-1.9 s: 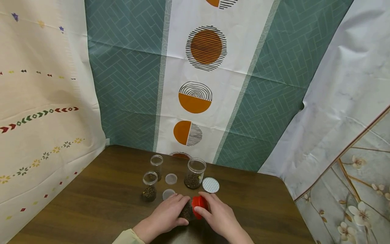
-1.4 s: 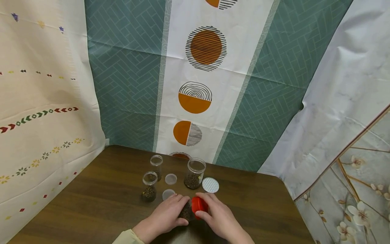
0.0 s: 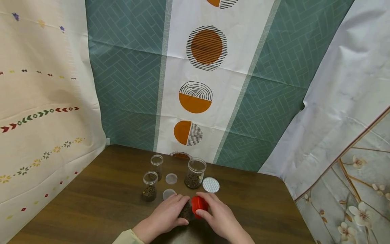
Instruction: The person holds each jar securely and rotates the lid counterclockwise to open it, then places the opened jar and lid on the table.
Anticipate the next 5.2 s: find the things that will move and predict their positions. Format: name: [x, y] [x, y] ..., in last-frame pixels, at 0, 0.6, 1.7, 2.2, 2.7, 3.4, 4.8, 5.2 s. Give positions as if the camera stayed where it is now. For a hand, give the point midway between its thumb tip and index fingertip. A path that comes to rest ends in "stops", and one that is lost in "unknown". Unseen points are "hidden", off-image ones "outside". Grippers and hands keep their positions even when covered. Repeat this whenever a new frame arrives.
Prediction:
red jar lid: [199, 206] [199, 207] [199, 206] [200, 205] [199, 206] [199, 206] [213, 203] [216, 203]
right hand: [193, 204] [192, 204] [194, 204] [194, 202] [194, 203] [194, 204] [207, 201] [211, 202]

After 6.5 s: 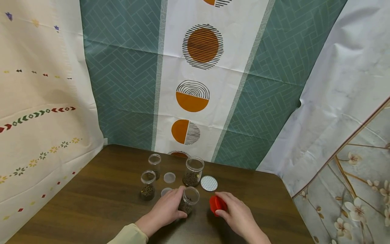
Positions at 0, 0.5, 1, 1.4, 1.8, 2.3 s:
clear jar of dark tea leaves: [188, 201] [189, 198] [189, 196] [191, 194] [192, 193] hidden
left hand: [184, 204] [185, 202] [185, 199] [186, 197] [187, 196] unknown

